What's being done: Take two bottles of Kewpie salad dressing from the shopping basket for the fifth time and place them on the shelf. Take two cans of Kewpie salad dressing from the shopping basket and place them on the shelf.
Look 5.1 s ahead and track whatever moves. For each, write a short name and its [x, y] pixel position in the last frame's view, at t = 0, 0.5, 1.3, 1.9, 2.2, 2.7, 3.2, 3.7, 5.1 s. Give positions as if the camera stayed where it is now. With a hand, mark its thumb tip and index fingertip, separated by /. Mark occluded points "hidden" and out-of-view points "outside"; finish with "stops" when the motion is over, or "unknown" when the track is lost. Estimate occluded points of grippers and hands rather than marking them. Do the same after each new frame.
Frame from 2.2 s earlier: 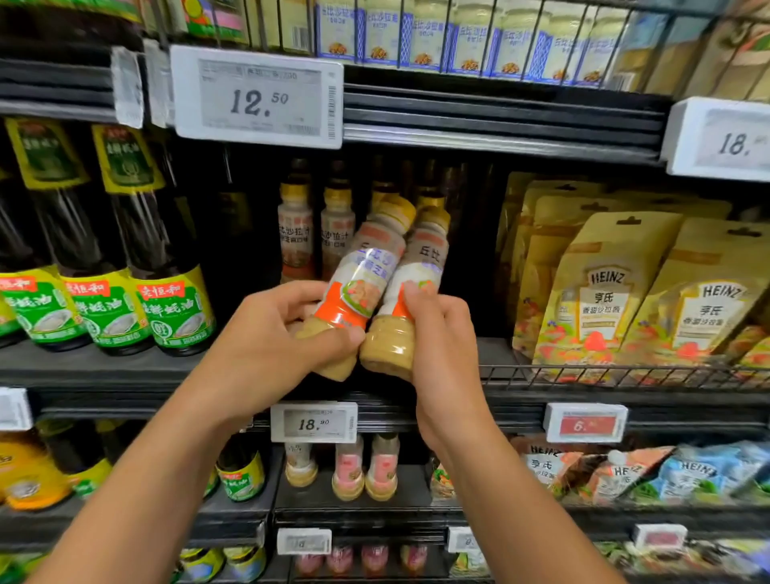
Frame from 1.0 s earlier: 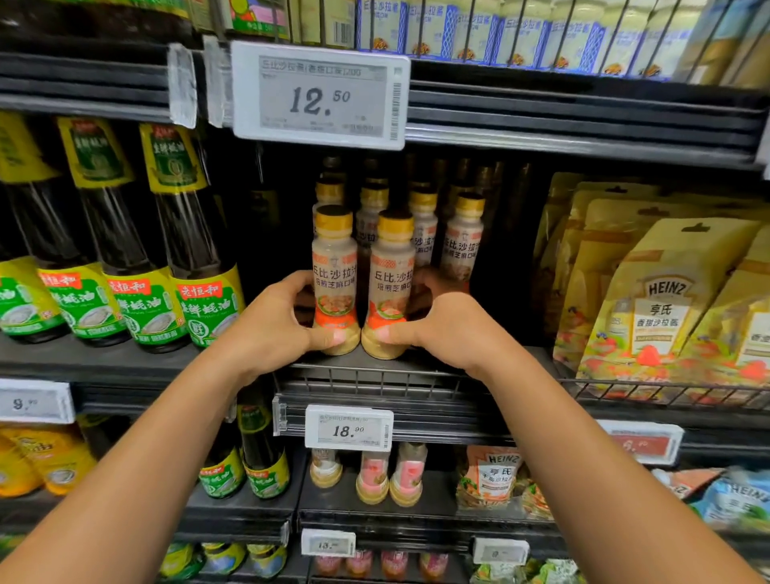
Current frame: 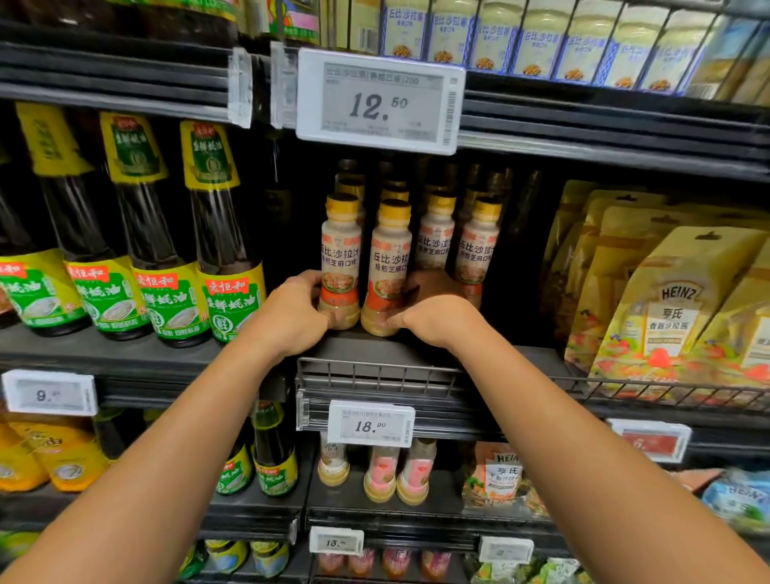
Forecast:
yellow-capped sesame dressing bottle: [340, 263] [338, 259] [375, 278] hidden hidden hidden hidden hidden hidden
yellow-capped sesame dressing bottle: [386, 267] [385, 266] [420, 282] hidden hidden hidden hidden hidden hidden
left hand: [340, 314]/[336, 276] [352, 301]/[326, 257] [622, 419]/[632, 393] outside outside outside outside outside outside
right hand: [377, 322]/[396, 291] [400, 296]/[412, 290] [655, 429]/[665, 427] outside unknown

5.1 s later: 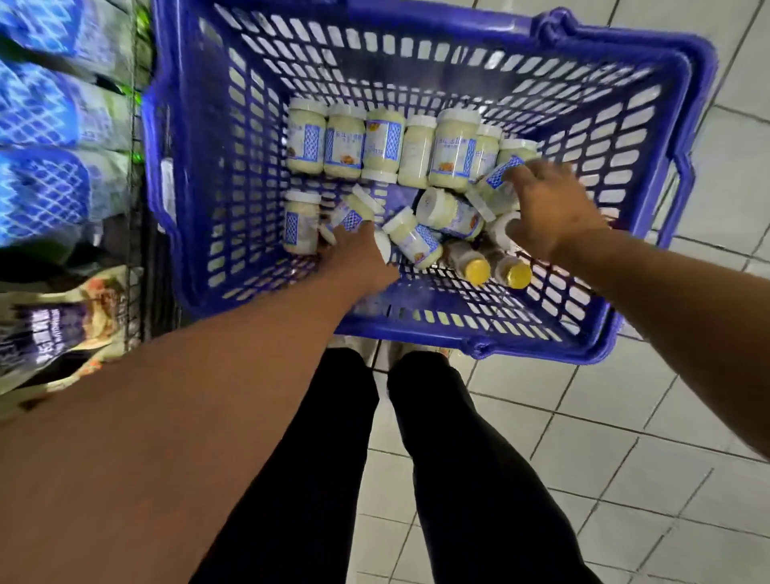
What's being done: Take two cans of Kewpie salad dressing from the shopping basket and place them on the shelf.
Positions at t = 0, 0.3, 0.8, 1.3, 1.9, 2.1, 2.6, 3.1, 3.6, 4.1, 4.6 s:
white-lidded Kewpie dressing jar: [375, 247] [378, 249] [371, 237] [428, 242] hidden hidden hidden hidden hidden hidden hidden
white-lidded Kewpie dressing jar: [502, 185] [491, 193] [499, 194] [644, 184] hidden hidden hidden hidden hidden hidden hidden
left hand: [394, 274]/[366, 229] [389, 272]/[372, 226] [386, 257]/[368, 218] [432, 285]/[418, 138] unknown
right hand: [514, 225]/[509, 176] [521, 202]/[488, 148] [513, 217]/[512, 163] [560, 270]/[612, 179] unknown

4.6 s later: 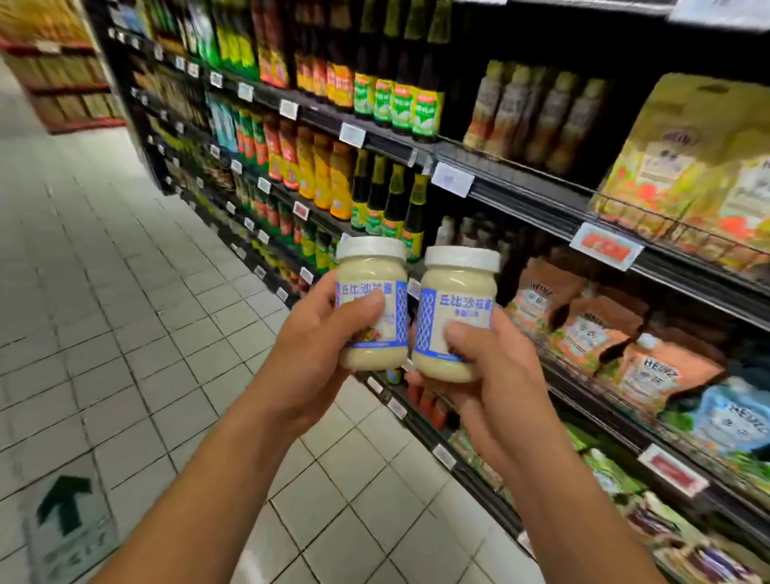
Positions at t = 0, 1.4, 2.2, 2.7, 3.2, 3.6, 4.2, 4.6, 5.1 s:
white-lidded Kewpie dressing jar: [372, 303] [371, 23] outside outside outside outside outside outside outside
white-lidded Kewpie dressing jar: [455, 313] [415, 25] outside outside outside outside outside outside outside
left hand: [378, 300]/[388, 281] [367, 1]/outside outside outside outside outside outside outside outside
right hand: [446, 335]/[431, 300] [385, 1]/[404, 1] outside outside outside outside outside outside outside

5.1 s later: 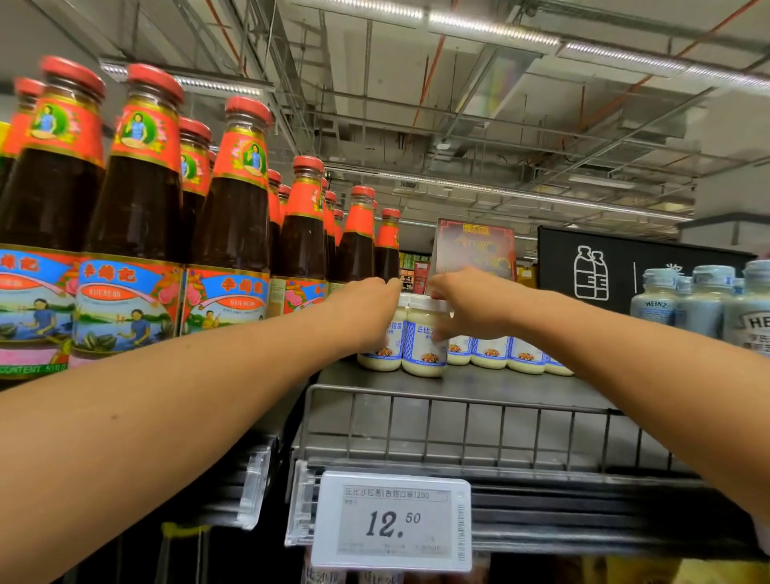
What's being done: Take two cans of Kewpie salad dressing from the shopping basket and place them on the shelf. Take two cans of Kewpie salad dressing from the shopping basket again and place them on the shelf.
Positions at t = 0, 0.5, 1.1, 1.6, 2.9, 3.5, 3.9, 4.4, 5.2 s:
left hand: [380, 336]/[389, 296] [418, 324]/[422, 275] [546, 320]/[548, 288] unknown
right hand: [429, 337]/[432, 303] [438, 318]/[442, 282] [511, 318]/[517, 298] outside unknown

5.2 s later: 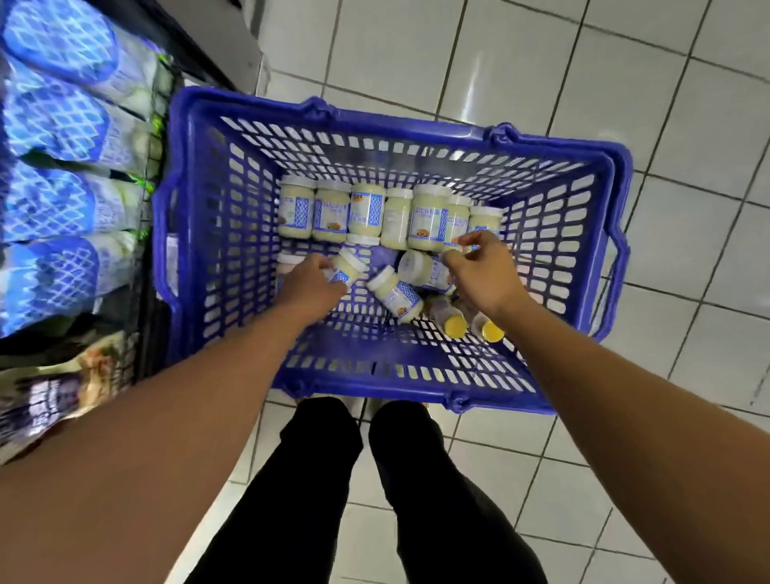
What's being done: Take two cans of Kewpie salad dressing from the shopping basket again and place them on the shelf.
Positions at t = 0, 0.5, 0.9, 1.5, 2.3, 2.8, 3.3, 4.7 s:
white-lidded Kewpie dressing jar: [343, 270] [346, 272] [342, 271] [377, 278] hidden hidden hidden hidden
white-lidded Kewpie dressing jar: [428, 218] [429, 214] [437, 224] [495, 274] hidden hidden hidden hidden
left hand: [343, 283]/[330, 266] [357, 291]/[330, 268] [361, 278]/[336, 267] [408, 281]/[380, 258] unknown
right hand: [445, 251]/[457, 245] [405, 220]/[446, 215] [419, 226]/[446, 231] [469, 278]/[499, 274] unknown

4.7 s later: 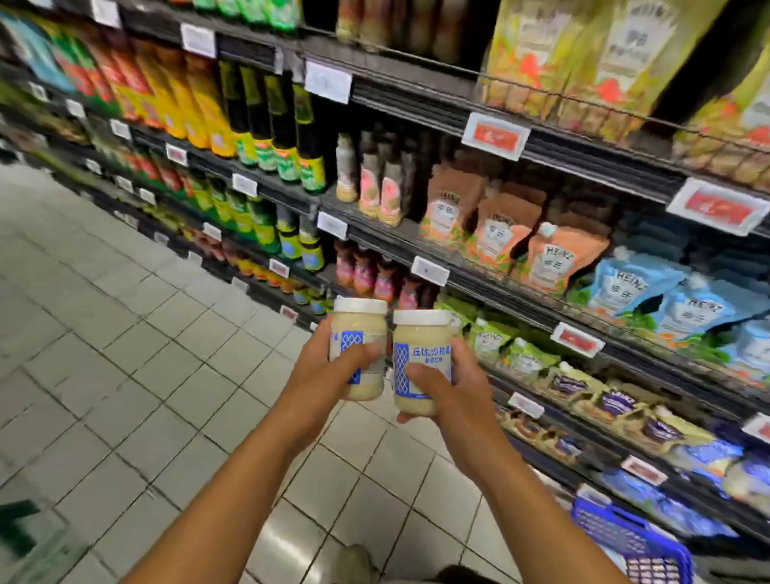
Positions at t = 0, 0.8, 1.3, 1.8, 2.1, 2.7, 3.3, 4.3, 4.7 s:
white-lidded Kewpie dressing jar: [359, 348] [273, 203] [280, 111] outside outside outside outside outside outside
white-lidded Kewpie dressing jar: [422, 362] [325, 208] [328, 119] outside outside outside outside outside outside
left hand: [379, 348]/[372, 322] [285, 195]/[282, 186] [288, 101]/[290, 99] outside outside outside outside outside outside
right hand: [405, 369]/[414, 343] [308, 209]/[315, 199] [312, 118]/[319, 118] outside outside outside outside outside outside

